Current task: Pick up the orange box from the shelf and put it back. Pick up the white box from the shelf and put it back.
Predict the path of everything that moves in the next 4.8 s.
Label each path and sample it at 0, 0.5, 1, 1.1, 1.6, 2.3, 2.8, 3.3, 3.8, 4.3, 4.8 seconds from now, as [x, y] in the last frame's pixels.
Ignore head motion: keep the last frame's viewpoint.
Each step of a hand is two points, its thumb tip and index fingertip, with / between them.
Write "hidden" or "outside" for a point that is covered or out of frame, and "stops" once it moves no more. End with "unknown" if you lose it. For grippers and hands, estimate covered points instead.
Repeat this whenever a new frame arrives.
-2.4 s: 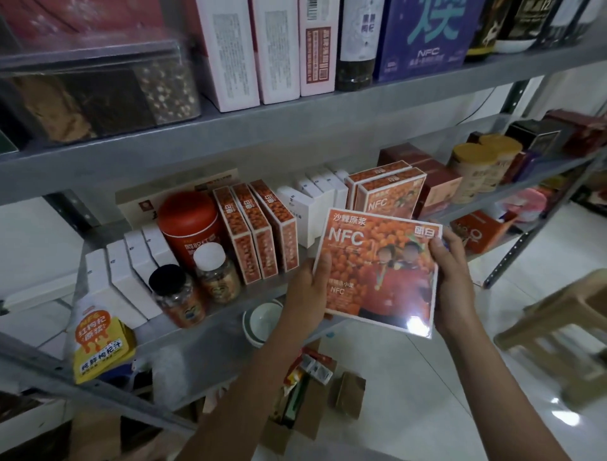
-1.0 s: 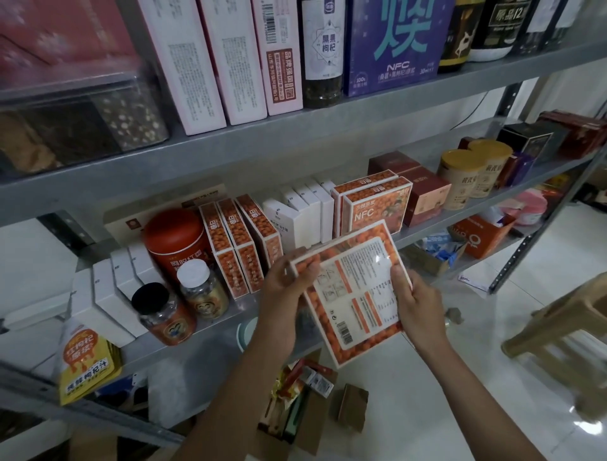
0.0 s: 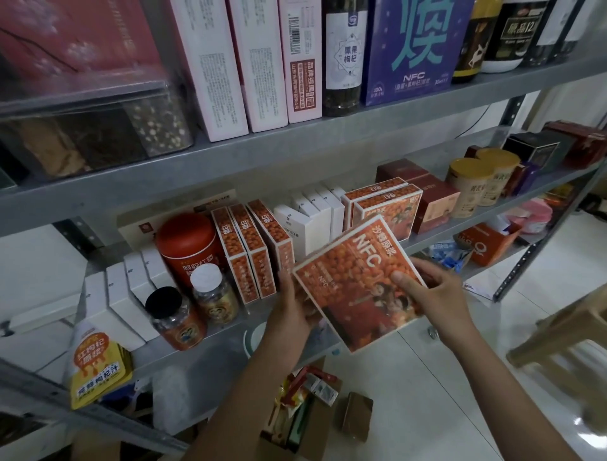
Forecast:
orange NFC juice box: [360, 283] [359, 244] [327, 244] [322, 243] [324, 246] [297, 221] [290, 240] [287, 231] stops
small white probiotic box: [294, 229] [294, 229] [294, 229] [294, 229] [294, 229] [294, 229] [294, 229] [294, 229] [310, 227] [350, 242] [376, 265]
left hand: [301, 270]/[311, 271] [292, 234]/[299, 247] [284, 243]/[279, 219] [282, 246]/[279, 218] [278, 245]/[274, 218] [276, 244]/[272, 214] [279, 249]/[284, 216] [272, 257]/[284, 216] [273, 256]/[284, 216] [305, 251]/[292, 218] [380, 317]/[330, 260]
right hand: [391, 274]/[396, 261] [393, 272]/[409, 223] [337, 277]/[349, 230] [332, 276]/[343, 228] [335, 262]/[346, 217] [304, 246]/[317, 203] [289, 261]/[290, 216] [291, 249]/[298, 209] [305, 239]/[320, 231] [384, 244]/[384, 232] [412, 238]/[396, 238]

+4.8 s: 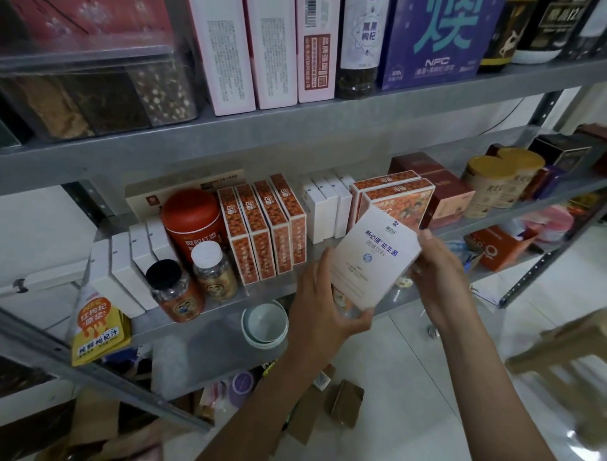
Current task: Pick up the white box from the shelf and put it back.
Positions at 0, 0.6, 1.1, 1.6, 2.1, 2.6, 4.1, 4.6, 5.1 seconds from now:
small white probiotic box: [375, 257] [377, 285] [362, 276] [345, 262] [350, 261] [341, 260] [338, 227] [311, 217] [303, 204]
left hand: [375, 310]/[330, 248] [394, 334]/[348, 282] [358, 310]/[350, 296] [329, 295]/[321, 285] [340, 297]/[309, 260] [349, 304]/[316, 256] [294, 222]/[289, 189] [297, 233]/[294, 197] [300, 244]/[293, 198]
right hand: [417, 233]/[400, 232] [404, 230]/[375, 228] [365, 252]/[356, 251] [374, 239]/[369, 238] [375, 252]/[365, 252] [373, 242]/[359, 242] [354, 241]/[363, 212] [319, 227]/[323, 205] [317, 234]/[306, 202]

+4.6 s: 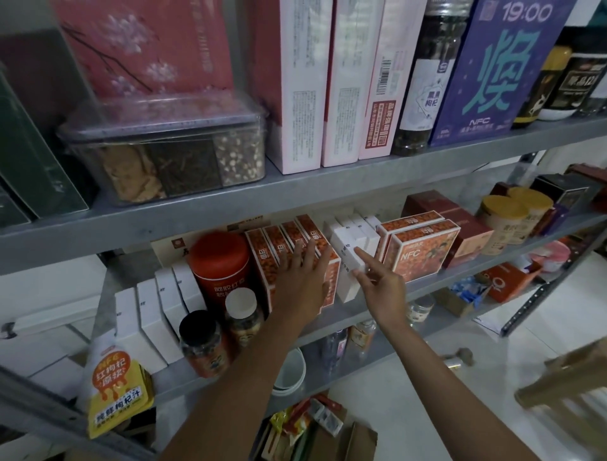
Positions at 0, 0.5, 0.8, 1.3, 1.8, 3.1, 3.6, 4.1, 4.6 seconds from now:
small white probiotic box: [345, 260] [331, 245] [334, 257] stops
small white probiotic box: [345, 233] [345, 233] [345, 233] [378, 258] [464, 288] [471, 276] [453, 275] [450, 259] [440, 249]
left hand: [330, 277]/[326, 240] [333, 288]/[325, 241] [334, 291]/[338, 240] [343, 283]/[335, 242] [462, 324]/[450, 302] [475, 302]/[450, 293] [408, 290]/[410, 280] [435, 295]/[425, 257] [375, 241]/[371, 223]
right hand: [354, 272]/[358, 249] [347, 276]/[337, 245] [354, 272]/[356, 244] [390, 266]/[396, 254] [466, 255]/[469, 242] [477, 272]/[458, 242] [479, 272]/[456, 243] [470, 242]/[463, 235] [447, 271]/[451, 248]

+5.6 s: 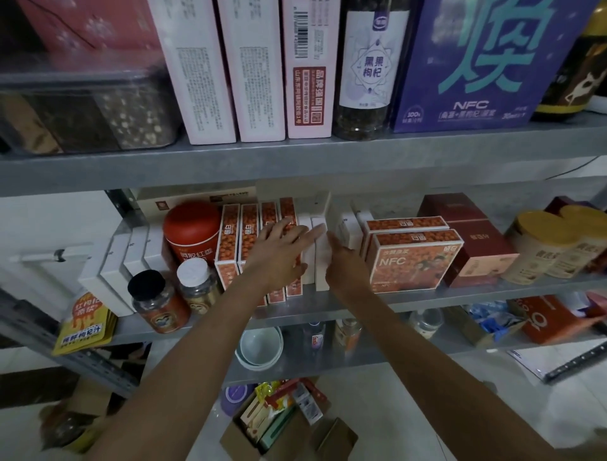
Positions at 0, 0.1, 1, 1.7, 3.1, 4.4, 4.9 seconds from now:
small white probiotic box: [349, 230] [349, 230] [344, 249] [379, 242] [447, 306] [475, 302] [428, 277]
left hand: [308, 262]/[319, 220] [308, 263]/[321, 226] [308, 260]/[321, 229] [304, 266]/[317, 229] [450, 333]/[393, 269] [384, 306]/[393, 308] [382, 293]/[376, 269]
right hand: [333, 257]/[330, 225] [338, 254]/[329, 227] [318, 202]/[327, 197] [421, 211]/[408, 212] [454, 246]/[402, 241] [490, 267]/[422, 247] [422, 260]/[419, 239]

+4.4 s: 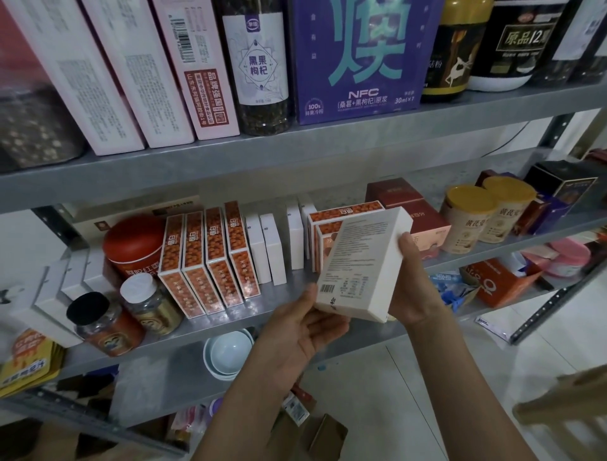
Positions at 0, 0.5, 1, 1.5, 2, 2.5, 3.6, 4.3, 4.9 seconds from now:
small white probiotic box: [363, 264] [332, 253] [327, 258] [317, 211] [291, 209] [284, 242] stops
small white probiotic box: [295, 236] [295, 236] [295, 236] [295, 236] [295, 236] [295, 236] [295, 227] [325, 258] [359, 278]
left hand: [314, 287]/[329, 289] [315, 276]/[307, 255] [288, 261]/[299, 262] [269, 255]/[274, 227] [264, 255]/[272, 229] [263, 254]/[273, 227] [266, 258]/[280, 225] [291, 255]/[292, 246] [329, 306]/[342, 310]
right hand: [392, 235]/[348, 228] [344, 239]/[351, 222] [361, 259]/[354, 232] [342, 227]/[358, 198] [304, 213]/[317, 188] [291, 244]/[289, 218] [301, 273]/[306, 254] [364, 233]/[373, 223] [385, 228]/[335, 235]

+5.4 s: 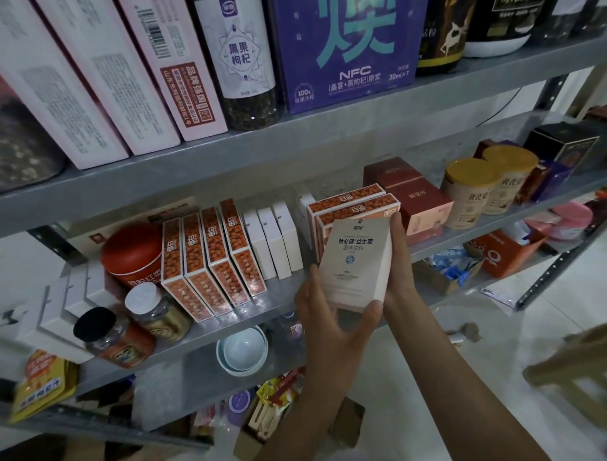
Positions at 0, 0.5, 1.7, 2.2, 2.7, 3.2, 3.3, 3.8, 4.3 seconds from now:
small white probiotic box: [356, 264] [340, 254] [309, 260] [316, 208] [307, 191] [298, 216] [298, 226] [306, 237] [306, 237]
left hand: [384, 304]/[321, 259] [308, 272]/[325, 273] [267, 265]/[287, 266] [245, 204]/[254, 199] [236, 221]/[229, 198] stops
right hand: [388, 216]/[346, 216] [366, 235]/[355, 225] [342, 247]/[346, 229] [333, 204]/[340, 205] [305, 192]/[316, 194] [285, 213]/[305, 211] [282, 212]/[305, 208] [294, 218]/[302, 195] [299, 211]/[323, 206]

